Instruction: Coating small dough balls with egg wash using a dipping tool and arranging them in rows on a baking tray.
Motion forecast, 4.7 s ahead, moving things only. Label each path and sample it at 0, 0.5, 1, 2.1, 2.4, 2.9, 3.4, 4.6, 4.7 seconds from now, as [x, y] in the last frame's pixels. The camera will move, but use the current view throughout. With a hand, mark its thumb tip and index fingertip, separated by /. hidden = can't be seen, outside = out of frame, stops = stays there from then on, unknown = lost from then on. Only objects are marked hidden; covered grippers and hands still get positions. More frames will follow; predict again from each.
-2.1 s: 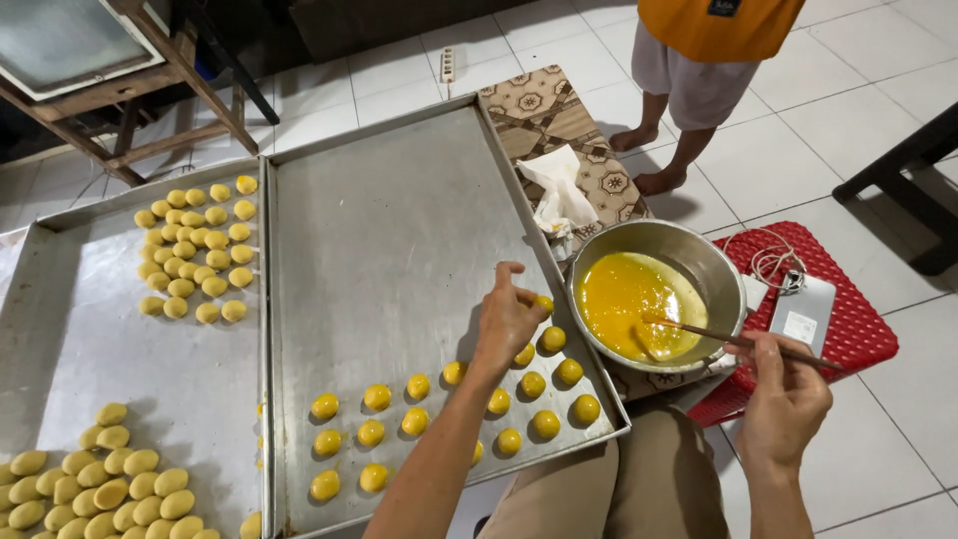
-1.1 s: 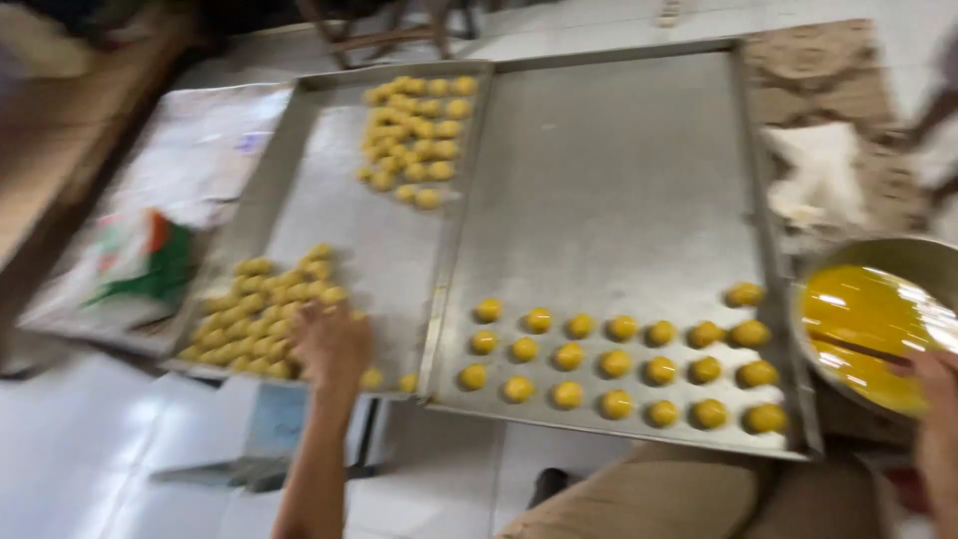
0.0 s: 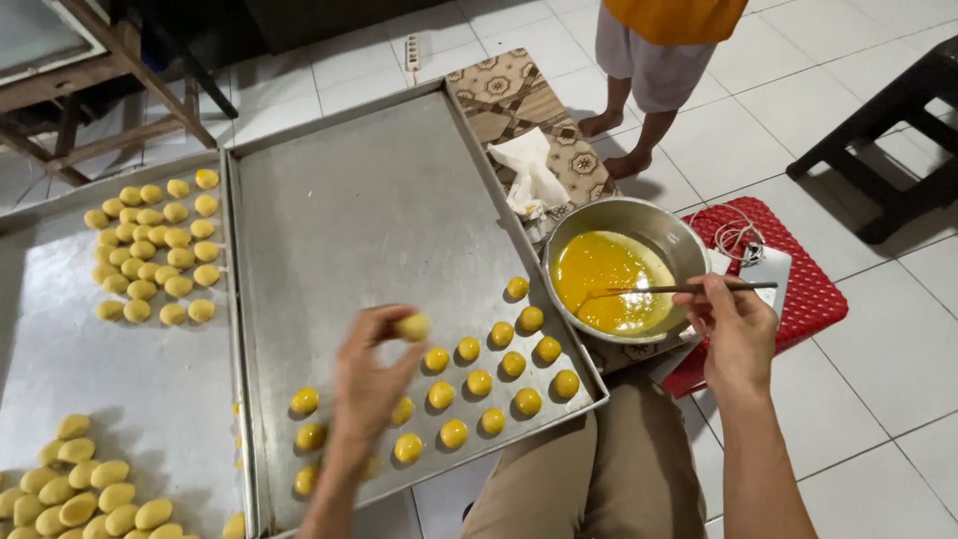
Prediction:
thin wooden-handled brush: [681, 289] [728, 285] [728, 289] [719, 296] [739, 304] [709, 304] [659, 305] [721, 319] [723, 319]
yellow dough ball: [412, 325] [596, 291] [606, 292] [602, 295] [599, 292] [599, 290] [595, 289] [611, 283] [612, 283]
left hand: [427, 348]/[412, 309] [602, 315]/[590, 257] [611, 318]/[594, 252] [614, 324]/[602, 279] [609, 318]/[598, 275] [615, 318]/[594, 276] [608, 315]/[584, 277] [602, 293]/[595, 273] [602, 293]/[594, 274]
right hand: [710, 279]/[693, 278] [763, 276]/[738, 277] [761, 281]/[737, 282] [754, 290]/[731, 290] [778, 300]/[753, 296] [745, 300]/[722, 297] [656, 312]/[649, 322] [753, 319]/[736, 313] [755, 320]/[739, 315]

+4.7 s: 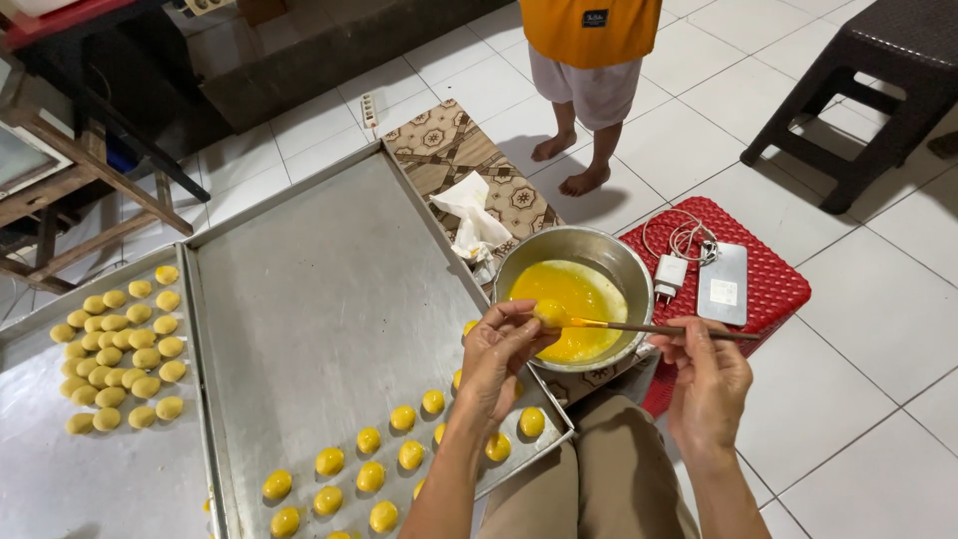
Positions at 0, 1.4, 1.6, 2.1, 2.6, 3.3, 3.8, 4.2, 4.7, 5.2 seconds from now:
thin wooden-handled brush: [662, 329] [670, 328] [670, 333] [666, 330] [655, 322] [652, 322] [656, 331] [680, 330] [622, 321] [577, 312]
yellow dough ball: [549, 313] [553, 308] [552, 317] [533, 313] [528, 309] [541, 304] [541, 307] [487, 318] [450, 350] [449, 342]
left hand: [540, 324]/[532, 307] [543, 319]/[538, 302] [547, 327]/[532, 314] [530, 323]/[515, 299] [523, 318]/[511, 298] [536, 309]/[524, 295] [539, 312]/[524, 295] [489, 330]/[476, 305] [448, 357]/[435, 336] [436, 343]/[427, 326]
right hand: [691, 325]/[675, 323] [703, 325]/[687, 325] [695, 332]/[685, 327] [691, 328]/[681, 324] [682, 316]/[664, 315] [673, 323]/[663, 315] [685, 331]/[673, 330] [704, 325]/[694, 329] [635, 316]/[625, 312] [579, 314]/[576, 314]

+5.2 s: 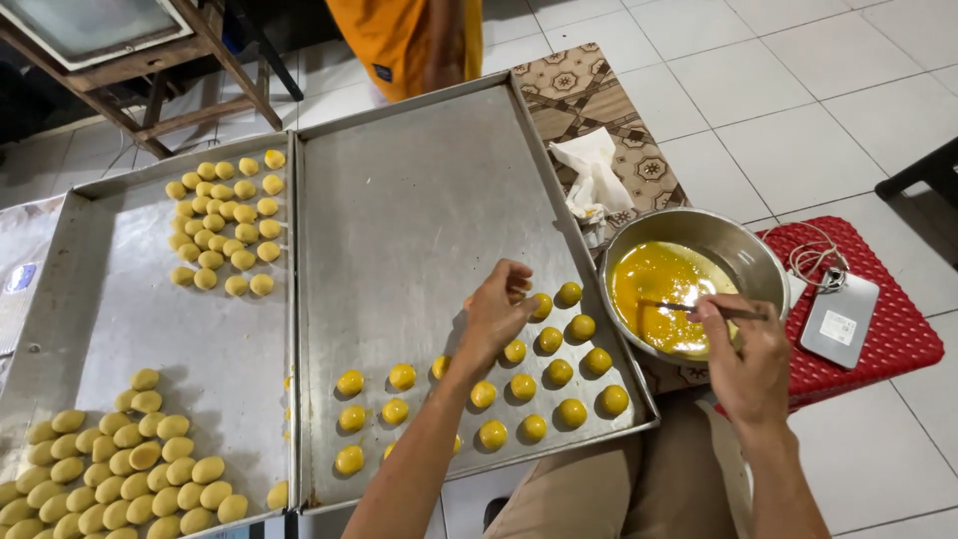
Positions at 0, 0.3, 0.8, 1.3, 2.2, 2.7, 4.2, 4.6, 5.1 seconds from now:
thin wooden-handled brush: [700, 308] [709, 306] hidden hidden [726, 321] [817, 329] [779, 334] [810, 322] [784, 326]
yellow dough ball: hidden hidden hidden hidden [302, 307] [650, 310] [661, 301] [677, 308] [673, 307]
left hand: [538, 299]/[532, 279] [560, 288]/[563, 272] [416, 312]/[408, 287] [160, 370]/[131, 365] [312, 321]/[290, 294] [660, 337]/[652, 285] [669, 321]/[661, 279] [674, 316]/[673, 291] [663, 309]/[670, 288]

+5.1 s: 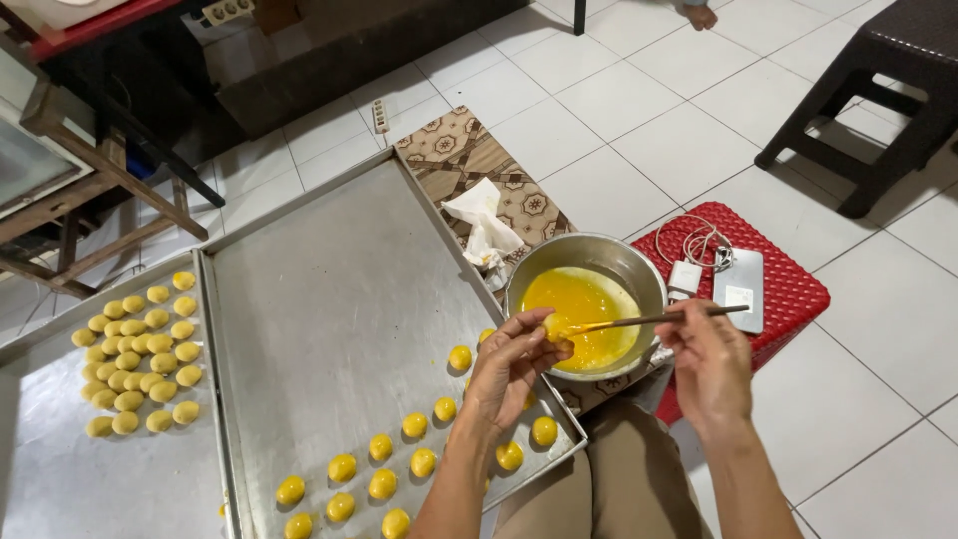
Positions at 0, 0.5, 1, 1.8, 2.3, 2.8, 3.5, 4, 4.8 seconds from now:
thin wooden-handled brush: [651, 319] [660, 320] [675, 327] [655, 304] [653, 299] [662, 296] [674, 302] [665, 301] [663, 315]
left hand: [542, 333]/[549, 311] [542, 330]/[548, 310] [537, 324]/[543, 305] [532, 322]/[541, 311] [553, 338]/[544, 307] [560, 336]/[556, 306] [572, 352]/[550, 300] [571, 354]/[554, 296] [565, 331]/[548, 296]
right hand: [697, 305]/[675, 307] [696, 314]/[679, 315] [709, 316]/[689, 318] [686, 288]/[666, 294] [682, 282]/[663, 289] [695, 284]/[681, 286] [706, 287]/[686, 292] [699, 286]/[680, 290] [710, 305]/[689, 305]

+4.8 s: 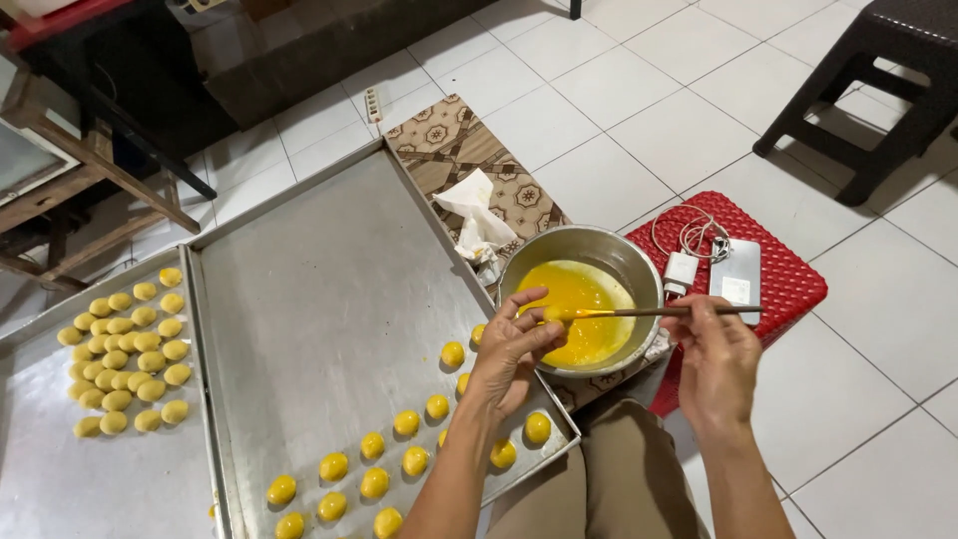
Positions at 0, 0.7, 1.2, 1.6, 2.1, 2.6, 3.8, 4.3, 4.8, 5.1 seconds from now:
thin wooden-handled brush: [659, 311] [674, 306] [673, 305] [680, 318] [662, 327] [647, 317] hidden [588, 312] [618, 307] [575, 280]
yellow dough ball: [552, 319] [540, 309] [551, 309] [463, 326] [422, 370] [419, 367] [424, 375] stops
yellow dough ball: hidden hidden hidden hidden hidden hidden hidden hidden outside [158, 450]
left hand: [558, 329]/[542, 292] [529, 313]/[533, 293] [541, 312]/[541, 293] [458, 329]/[454, 312] [420, 363]/[421, 361] [407, 356]/[419, 362] [183, 493]/[162, 478] unknown
right hand: [706, 301]/[685, 301] [707, 299]/[686, 301] [705, 297]/[685, 297] [709, 309]/[700, 311] [685, 316]/[671, 322] [664, 305]/[654, 310] unknown

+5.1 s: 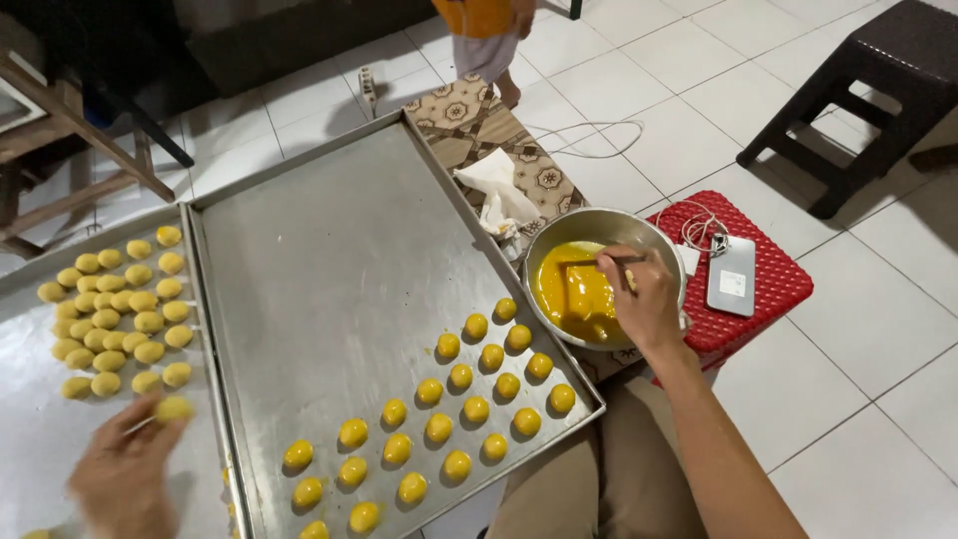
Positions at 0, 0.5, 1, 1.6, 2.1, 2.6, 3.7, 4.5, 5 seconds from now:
thin wooden-handled brush: [602, 260] [604, 288] [621, 290] [696, 280] [701, 285] [639, 306] [692, 278] [706, 290] [689, 283]
yellow dough ball: [174, 409] [476, 328] [552, 309] [587, 301] [589, 295] [577, 289] [587, 303] [581, 298] [588, 301]
left hand: [181, 417]/[156, 395] [478, 347]/[464, 312] [559, 326]/[543, 292] [593, 315]/[580, 280] [593, 307]/[580, 274] [578, 303]/[567, 271] [580, 309]/[577, 287] [570, 302]/[569, 283] [575, 294]/[582, 282]
right hand: [604, 263]/[601, 256] [603, 282]/[597, 286] [624, 282]/[615, 289] [733, 268]/[706, 274] [735, 274]/[713, 277] [638, 302]/[632, 308] [729, 259]/[705, 265] [737, 282]/[714, 284] [721, 270]/[702, 273]

